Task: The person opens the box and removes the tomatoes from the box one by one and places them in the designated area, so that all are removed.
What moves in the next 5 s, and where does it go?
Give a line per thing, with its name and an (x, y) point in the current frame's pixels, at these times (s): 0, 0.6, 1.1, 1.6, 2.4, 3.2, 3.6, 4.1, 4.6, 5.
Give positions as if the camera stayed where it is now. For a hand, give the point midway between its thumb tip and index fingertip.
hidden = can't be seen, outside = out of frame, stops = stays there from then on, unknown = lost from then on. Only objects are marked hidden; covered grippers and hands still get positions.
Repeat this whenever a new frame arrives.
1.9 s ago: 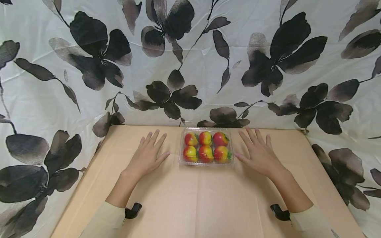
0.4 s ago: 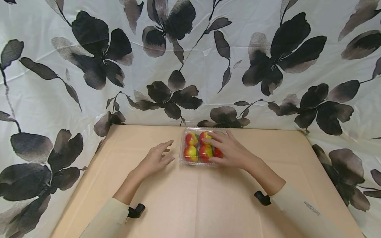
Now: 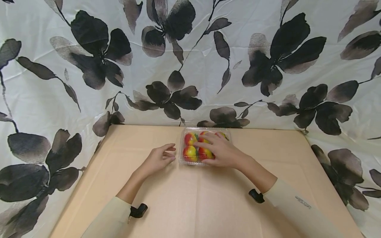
left hand: (173, 152) (175, 157) stops
right hand: (196, 154) (187, 162) (183, 165) (181, 164) (179, 164) (179, 163) stops

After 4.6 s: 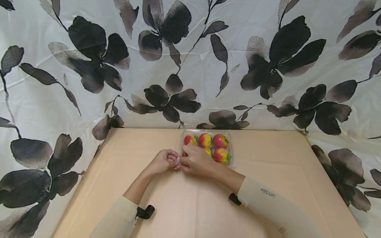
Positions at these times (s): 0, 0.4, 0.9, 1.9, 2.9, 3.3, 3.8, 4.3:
left hand: (176, 161) (175, 161) (175, 160) (171, 156) (176, 149) (188, 153) (202, 157) (215, 161)
right hand: (180, 164) (180, 164) (181, 165) (189, 167) (215, 163) (225, 161) (235, 159) (238, 163)

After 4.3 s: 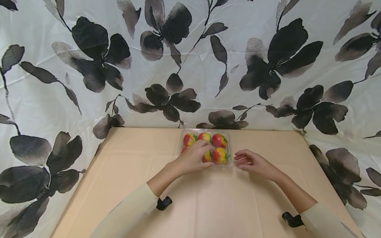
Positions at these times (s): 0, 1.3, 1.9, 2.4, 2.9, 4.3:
left hand: (214, 159) (228, 170) stops
right hand: (237, 162) (231, 169) (232, 168) (232, 168) (232, 170) (232, 172)

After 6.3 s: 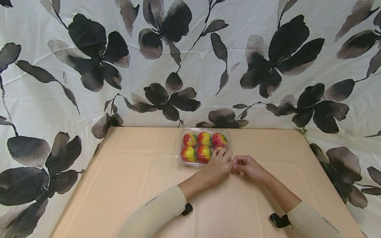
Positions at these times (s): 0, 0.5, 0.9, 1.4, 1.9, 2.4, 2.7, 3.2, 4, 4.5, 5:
left hand: (231, 163) (230, 165) (231, 165) (230, 166) (230, 162) (230, 158) (229, 154) (224, 146) (207, 133) (199, 126) (193, 120)

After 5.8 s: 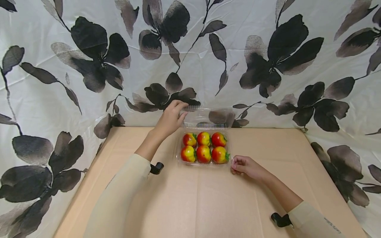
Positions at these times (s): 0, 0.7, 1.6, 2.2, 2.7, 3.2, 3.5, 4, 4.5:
clear plastic clamshell box: (204, 147) (203, 148) (200, 153) (200, 153) (200, 153) (200, 153) (200, 153) (200, 154) (200, 156)
left hand: (186, 109) (184, 106) (179, 121) (175, 133) (173, 142) (171, 150) (173, 154) (175, 158) (174, 162)
right hand: (232, 168) (231, 169) (230, 175) (235, 161) (228, 158) (222, 160) (221, 160) (219, 160) (214, 166)

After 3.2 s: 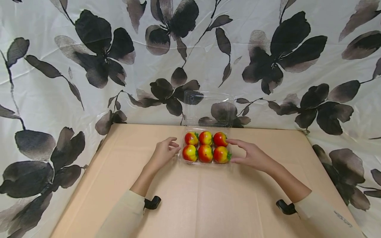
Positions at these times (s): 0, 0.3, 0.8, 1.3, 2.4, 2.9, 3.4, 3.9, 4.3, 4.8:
left hand: (178, 144) (179, 149) (181, 152) (180, 156) stops
right hand: (228, 151) (227, 152) (225, 152) (221, 158) (216, 162) (216, 162) (215, 162) (216, 163) (217, 162) (222, 159)

